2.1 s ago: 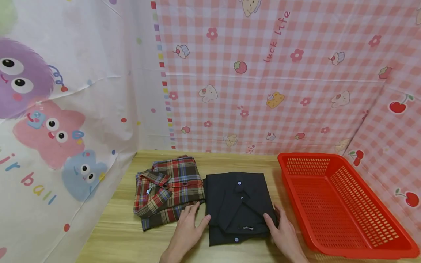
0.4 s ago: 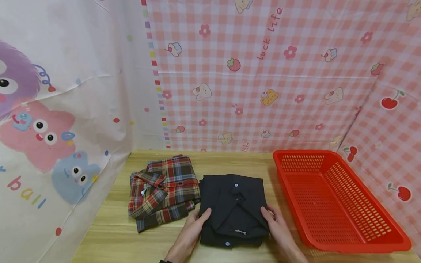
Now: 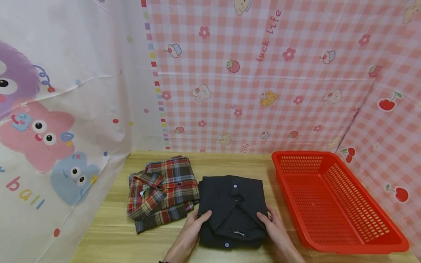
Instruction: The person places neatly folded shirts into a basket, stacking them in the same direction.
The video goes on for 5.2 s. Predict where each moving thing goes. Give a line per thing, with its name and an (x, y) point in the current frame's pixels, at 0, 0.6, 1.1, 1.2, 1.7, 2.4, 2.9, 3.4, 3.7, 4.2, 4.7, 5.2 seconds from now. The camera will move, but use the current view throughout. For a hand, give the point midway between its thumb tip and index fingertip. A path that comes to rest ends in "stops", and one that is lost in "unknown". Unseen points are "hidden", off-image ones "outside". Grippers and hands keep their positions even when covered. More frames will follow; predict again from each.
folded dark navy shirt: (232, 209) (232, 207) (235, 206) (235, 206) (237, 203) (239, 201) (240, 200) (240, 199) (241, 199) (245, 198) (251, 198) (257, 195)
left hand: (209, 203) (206, 200) (207, 200) (207, 200) (208, 197) (210, 193) (211, 192) unknown
right hand: (256, 204) (258, 201) (261, 197) (261, 196) (264, 193) (267, 191) (268, 190) (268, 190) (270, 189) (274, 189) (280, 189) (286, 188)

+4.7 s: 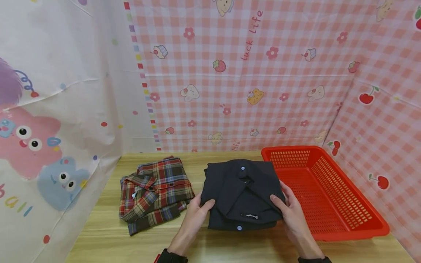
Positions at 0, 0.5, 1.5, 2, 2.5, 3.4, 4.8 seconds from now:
folded dark navy shirt: (242, 194) (248, 191) (256, 190) (261, 190) (267, 190) (276, 189) (291, 185)
left hand: (213, 187) (218, 185) (226, 184) (230, 183) (235, 182) (244, 180) (259, 176)
right hand: (269, 184) (275, 182) (285, 182) (290, 182) (295, 183) (304, 183) (321, 180)

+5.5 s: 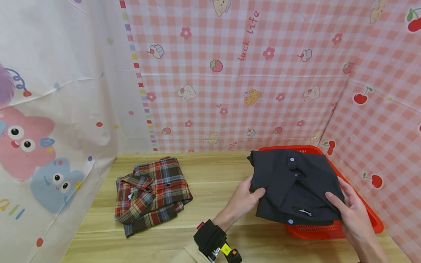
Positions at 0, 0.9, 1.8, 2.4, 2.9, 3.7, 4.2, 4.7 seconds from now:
folded dark navy shirt: (294, 186) (301, 187) (307, 187) (307, 187) (310, 189) (310, 191) (309, 192) (309, 197)
left hand: (262, 177) (271, 181) (280, 182) (283, 180) (287, 181) (290, 184) (286, 182) (288, 187)
right hand: (323, 181) (329, 183) (332, 183) (332, 182) (333, 183) (328, 181) (325, 180) (325, 183)

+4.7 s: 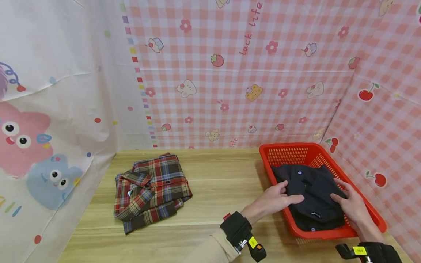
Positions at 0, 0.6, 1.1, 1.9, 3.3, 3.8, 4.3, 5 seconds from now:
left hand: (290, 186) (283, 190) (273, 188) (261, 190) (232, 195) (223, 193) (217, 193) (211, 192)
right hand: (328, 181) (336, 181) (336, 182) (325, 185) (305, 191) (298, 192) (286, 190) (278, 191)

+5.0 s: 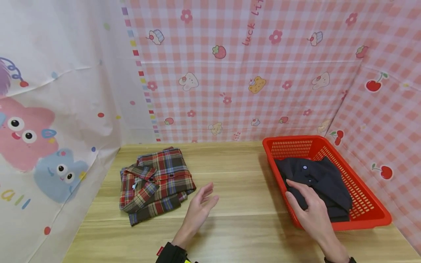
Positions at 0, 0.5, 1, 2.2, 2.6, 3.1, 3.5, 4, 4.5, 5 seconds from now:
left hand: (215, 186) (212, 186) (209, 187) (199, 188) (195, 189) (190, 190) (186, 192) (180, 191) (172, 191) (161, 191)
right hand: (281, 185) (276, 186) (270, 189) (256, 190) (252, 190) (246, 191) (241, 192) (237, 193) (233, 194) (226, 195)

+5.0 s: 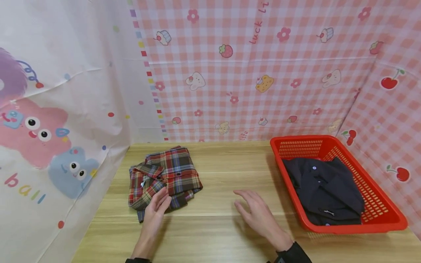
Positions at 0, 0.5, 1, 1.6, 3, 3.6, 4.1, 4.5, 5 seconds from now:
left hand: (168, 189) (159, 190) (148, 191) (139, 192) (124, 201) (124, 200) (128, 198) (130, 195) (131, 194)
right hand: (233, 194) (229, 195) (221, 194) (215, 193) (206, 191) (204, 189) (200, 187) (201, 183) (199, 180)

